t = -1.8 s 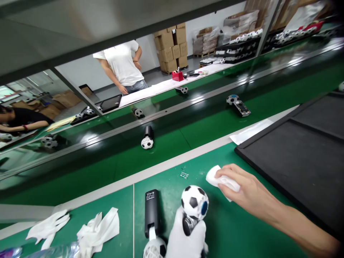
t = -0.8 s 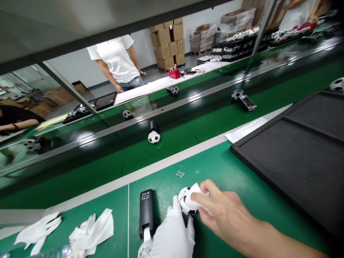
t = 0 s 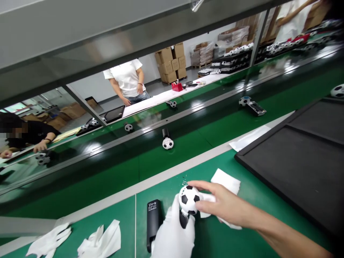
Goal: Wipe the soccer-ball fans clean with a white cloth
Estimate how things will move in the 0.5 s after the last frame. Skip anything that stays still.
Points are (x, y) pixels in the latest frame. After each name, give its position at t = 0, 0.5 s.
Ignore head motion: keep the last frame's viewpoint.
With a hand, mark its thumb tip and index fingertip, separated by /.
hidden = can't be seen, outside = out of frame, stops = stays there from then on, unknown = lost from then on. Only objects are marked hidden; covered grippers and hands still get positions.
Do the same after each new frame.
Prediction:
right hand: (200, 203)/(190, 183) (193, 203)/(183, 186)

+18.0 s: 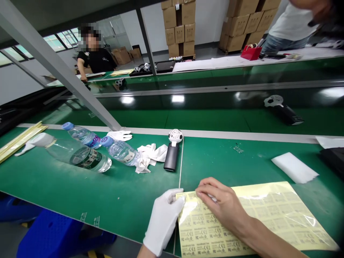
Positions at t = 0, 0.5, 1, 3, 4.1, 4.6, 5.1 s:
soccer-ball fan with black handle: (173, 150) (173, 150) (174, 149) hidden (190, 159) stops
thin white cloth: (213, 198) (221, 186) (240, 188) (214, 179) (214, 176) stops
yellow label sheet: (250, 221) (247, 213) stops
small clear printed sticker: (192, 195) (202, 182) (211, 172) (196, 175) stops
left hand: (183, 198)/(183, 191) (163, 169)/(160, 159) (183, 141)/(177, 134) unknown
right hand: (201, 191)/(195, 195) (207, 178)/(204, 184) (216, 170)/(216, 179) (200, 171)/(201, 176) (202, 170)/(202, 175) stops

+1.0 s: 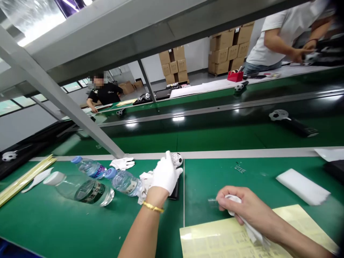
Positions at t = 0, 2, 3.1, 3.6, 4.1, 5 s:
soccer-ball fan with black handle: (175, 176) hidden (193, 186) stops
thin white cloth: (245, 219) (219, 208) (218, 204) (218, 203) stops
small clear printed sticker: (213, 200) (200, 204) stops
right hand: (217, 198)/(220, 208) (204, 199)/(206, 205) (205, 198)/(206, 204) stops

